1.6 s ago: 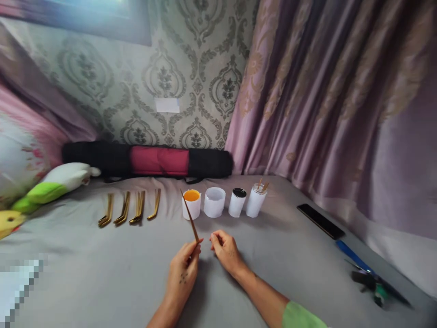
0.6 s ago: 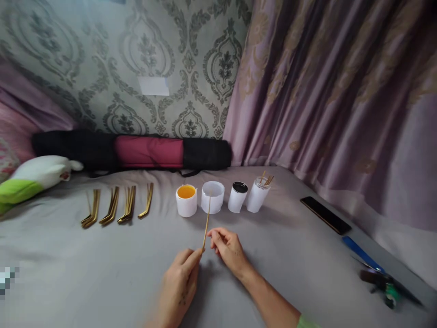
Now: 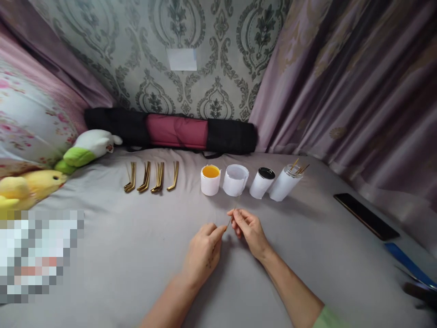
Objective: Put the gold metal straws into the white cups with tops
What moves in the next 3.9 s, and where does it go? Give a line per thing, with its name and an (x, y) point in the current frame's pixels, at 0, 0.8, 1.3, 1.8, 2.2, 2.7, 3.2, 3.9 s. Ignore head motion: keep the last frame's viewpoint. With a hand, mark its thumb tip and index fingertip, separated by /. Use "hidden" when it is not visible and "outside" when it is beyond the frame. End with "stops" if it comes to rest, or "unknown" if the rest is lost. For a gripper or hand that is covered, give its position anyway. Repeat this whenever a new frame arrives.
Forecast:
gold metal straw: (233, 216) (234, 210) (239, 208) (241, 214) (239, 218) (239, 218) (256, 213) (323, 172)
left hand: (220, 236)/(230, 230) (226, 232)/(227, 230) (222, 230)/(225, 227) (220, 229)/(223, 226) (220, 230)/(222, 226) (217, 230)/(220, 226) (212, 227)/(216, 222) (208, 226)/(213, 220)
right hand: (237, 213)/(229, 216) (234, 213)/(229, 214) (235, 214)/(229, 214) (243, 212)/(237, 213) (264, 205)/(254, 207) (272, 204)/(264, 205) (293, 198)/(286, 201) (383, 149)/(374, 156)

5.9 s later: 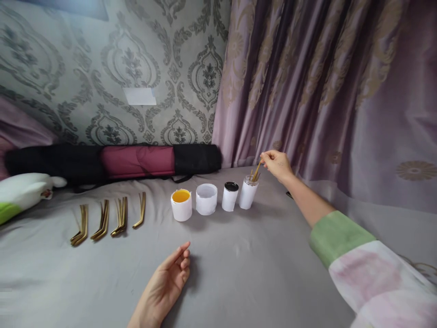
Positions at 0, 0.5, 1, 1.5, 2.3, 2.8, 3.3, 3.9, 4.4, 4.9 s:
right hand: (262, 154)/(260, 157) (259, 159)/(257, 162) (257, 164)/(254, 166) (255, 166)/(253, 169) (254, 169)/(251, 172) (261, 167)/(257, 172) (267, 174)/(263, 177) (265, 187)/(262, 189) (251, 202)/(249, 206) (217, 217)/(214, 221)

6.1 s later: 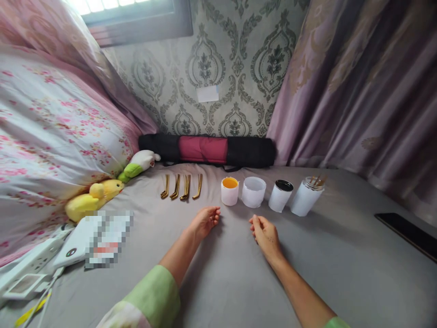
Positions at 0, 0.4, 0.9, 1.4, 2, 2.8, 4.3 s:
left hand: (219, 209)/(219, 208) (212, 203)/(211, 202) (206, 198)/(205, 196) (197, 194)/(198, 193) (198, 193)/(199, 193) (197, 197)/(198, 195) (197, 197)/(198, 195)

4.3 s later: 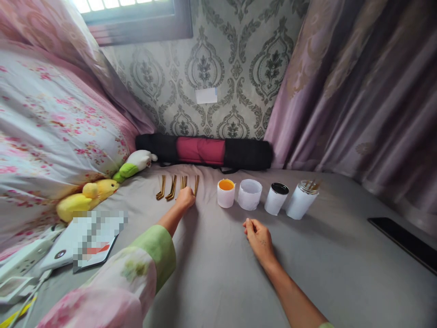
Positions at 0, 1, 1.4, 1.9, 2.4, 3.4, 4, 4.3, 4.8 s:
gold metal straw: hidden hidden (196, 185) (200, 187) (201, 188) (207, 197) (216, 194) (223, 191) (238, 194)
left hand: (193, 198)/(194, 197) (193, 196)/(195, 196) (198, 192)/(198, 193) (203, 196)/(201, 196) (206, 200)/(207, 198) (217, 212)/(217, 208) (222, 221)/(225, 213) (225, 223)/(229, 215) (227, 227)/(232, 217)

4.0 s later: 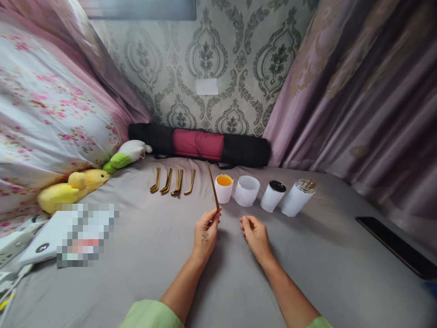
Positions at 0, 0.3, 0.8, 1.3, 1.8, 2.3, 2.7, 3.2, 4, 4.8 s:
gold metal straw: (214, 190) (221, 187) (236, 190) (245, 209) (251, 209) (252, 210) (252, 213) (255, 212) (258, 212) (257, 218)
left hand: (220, 217)/(223, 209) (223, 218)/(227, 210) (224, 223)/(230, 213) (225, 226)/(234, 218) (227, 228)/(235, 221) (227, 228)/(234, 220) (227, 223)/(231, 220) (231, 222)/(233, 224) (235, 228)/(239, 228) (236, 230)/(239, 229)
right hand: (244, 218)/(240, 221) (244, 218)/(240, 220) (247, 215)/(240, 216) (248, 217)/(241, 214) (250, 215)/(243, 213) (248, 216)/(243, 214) (249, 215)/(245, 214) (251, 215)/(247, 216) (253, 217)/(248, 217) (271, 210)/(264, 211)

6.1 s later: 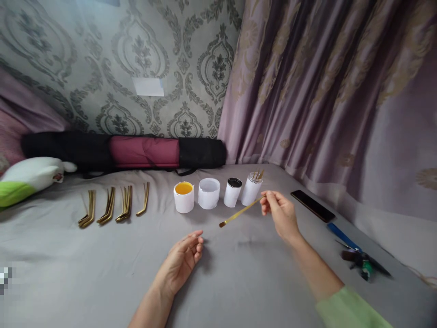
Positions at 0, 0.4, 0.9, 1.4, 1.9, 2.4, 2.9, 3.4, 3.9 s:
gold metal straw: (243, 211) (273, 184) (286, 164) (277, 164) (269, 170) (262, 174) (258, 176) stops
right hand: (269, 193)/(262, 195) (306, 166)/(300, 168) (314, 149)/(307, 150) (301, 147)/(295, 148) (283, 152)/(279, 155) (271, 161)/(268, 164) (267, 168)/(264, 170) (265, 171)/(264, 172) (264, 172)/(263, 172)

